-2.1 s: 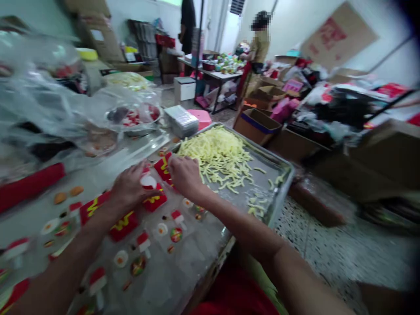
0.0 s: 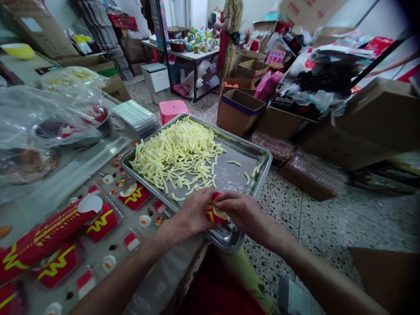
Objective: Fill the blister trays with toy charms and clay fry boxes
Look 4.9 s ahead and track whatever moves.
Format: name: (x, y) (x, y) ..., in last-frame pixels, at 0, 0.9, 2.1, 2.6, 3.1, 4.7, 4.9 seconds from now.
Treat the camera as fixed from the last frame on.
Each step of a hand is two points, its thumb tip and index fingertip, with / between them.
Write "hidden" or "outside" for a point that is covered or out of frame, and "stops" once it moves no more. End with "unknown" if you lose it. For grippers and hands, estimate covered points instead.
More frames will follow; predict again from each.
red fry box with yellow W: (215, 209) (171, 200) (182, 163) (167, 164) (152, 171) hidden hidden
left hand: (219, 220)/(220, 200) (182, 212)/(170, 180) (193, 172)/(180, 157) (178, 173)/(161, 156) (167, 181)/(147, 161) unknown
right hand: (220, 210)/(213, 215) (221, 174)/(217, 168) (187, 164)/(184, 167) (186, 170)/(184, 168) (188, 180)/(187, 176) unknown

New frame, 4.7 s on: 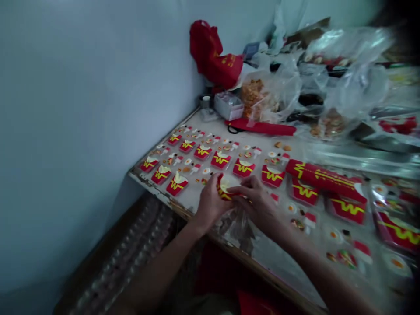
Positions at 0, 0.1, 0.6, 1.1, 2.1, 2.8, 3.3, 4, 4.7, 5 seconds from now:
red fry box with yellow W: (225, 187) (199, 187) (194, 190) hidden hidden hidden hidden hidden hidden hidden
red fry box with yellow W: hidden hidden hidden (371, 185) outside outside outside outside outside outside
left hand: (239, 201)/(225, 175) (211, 201)/(203, 178) (193, 211)/(196, 187) (256, 184)/(271, 176) outside outside outside outside outside outside
right hand: (237, 195)/(229, 193) (212, 194)/(207, 196) (204, 198)/(202, 200) (377, 183)/(368, 186) outside outside outside outside outside outside

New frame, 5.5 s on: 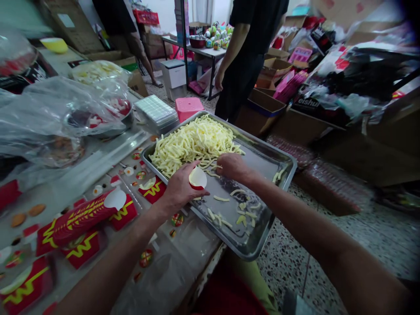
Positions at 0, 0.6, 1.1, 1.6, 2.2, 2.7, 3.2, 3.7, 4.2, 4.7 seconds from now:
stack of red fry boxes: (82, 219) (82, 219) (82, 219) (82, 219) (82, 219) (82, 219) (105, 205) (125, 200) (103, 209) (103, 209)
red fry box with yellow W: (198, 179) (162, 233) outside outside outside outside outside hidden hidden hidden
red fry box with yellow W: hidden hidden hidden hidden hidden hidden hidden (142, 192) (153, 194) (170, 185)
left hand: (209, 193)/(201, 163) (160, 221)/(150, 196) unknown
right hand: (220, 169)/(221, 169) (154, 233)/(158, 240) outside outside outside unknown

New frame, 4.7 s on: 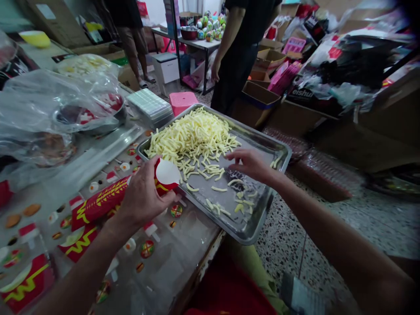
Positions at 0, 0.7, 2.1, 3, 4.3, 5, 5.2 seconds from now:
red fry box with yellow W: (167, 176) (181, 177) (226, 195) (143, 181) (214, 184) (211, 172) (208, 171)
left hand: (172, 188)/(161, 156) (183, 189)/(179, 156) (223, 205)/(227, 183) (158, 191)/(142, 159) (211, 192)/(217, 169) (212, 182)/(213, 156) (210, 182)/(210, 156)
right hand: (229, 165)/(224, 158) (217, 175)/(213, 174) (228, 190)/(224, 195) (210, 172)/(210, 172) (221, 184)/(216, 188) (227, 151)/(226, 149) (227, 156)/(226, 153)

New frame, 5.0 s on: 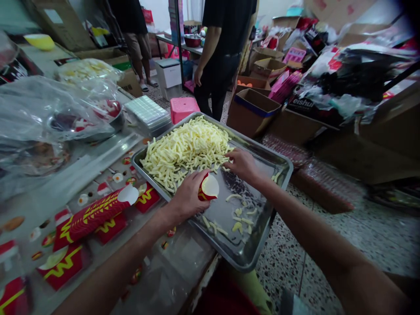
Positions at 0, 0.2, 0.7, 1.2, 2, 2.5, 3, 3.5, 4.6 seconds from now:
stack of red fry boxes: (96, 214) (96, 214) (96, 214) (96, 214) (96, 214) (121, 201) (89, 214) stops
red fry box with yellow W: (208, 187) (205, 186) (198, 202) outside outside outside hidden hidden hidden
red fry box with yellow W: hidden hidden hidden hidden hidden hidden (125, 200) (133, 203) (199, 201)
left hand: (208, 198)/(211, 170) (206, 198)/(208, 170) (198, 215)/(193, 182) outside/(45, 301) outside (114, 226)/(101, 198) (133, 215)/(123, 179) (148, 211)/(127, 184) (197, 210)/(200, 190)
right hand: (226, 163)/(225, 160) (225, 167)/(225, 164) (220, 189)/(220, 186) outside outside (119, 196)/(130, 199) (131, 204)/(134, 204) (219, 166)/(210, 162) (217, 200)/(218, 200)

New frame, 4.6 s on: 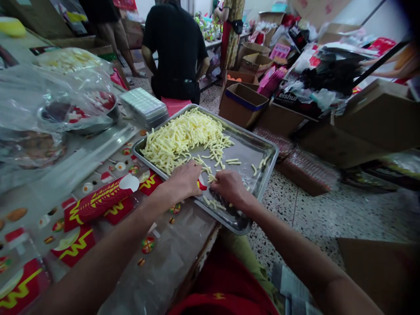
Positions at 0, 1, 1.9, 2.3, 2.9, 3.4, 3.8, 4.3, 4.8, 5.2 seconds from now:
red fry box with yellow W: (200, 183) (203, 172) (219, 179) (209, 174) (187, 157) (195, 164) (209, 167) (174, 202) (105, 312) outside
left hand: (199, 190)/(201, 173) (210, 183)/(208, 156) (221, 186)/(219, 168) (215, 172)/(214, 163) (198, 166)/(188, 146) (200, 173)/(195, 154) (214, 179)/(204, 159) (181, 207)/(169, 183) (136, 294)/(79, 288) outside
right hand: (216, 182)/(217, 183) (234, 164)/(231, 164) (222, 178)/(219, 181) (215, 181)/(211, 174) (219, 149)/(216, 151) (215, 158)/(211, 157) (212, 159)/(212, 155) (177, 208)/(173, 206) (108, 302)/(97, 306) outside

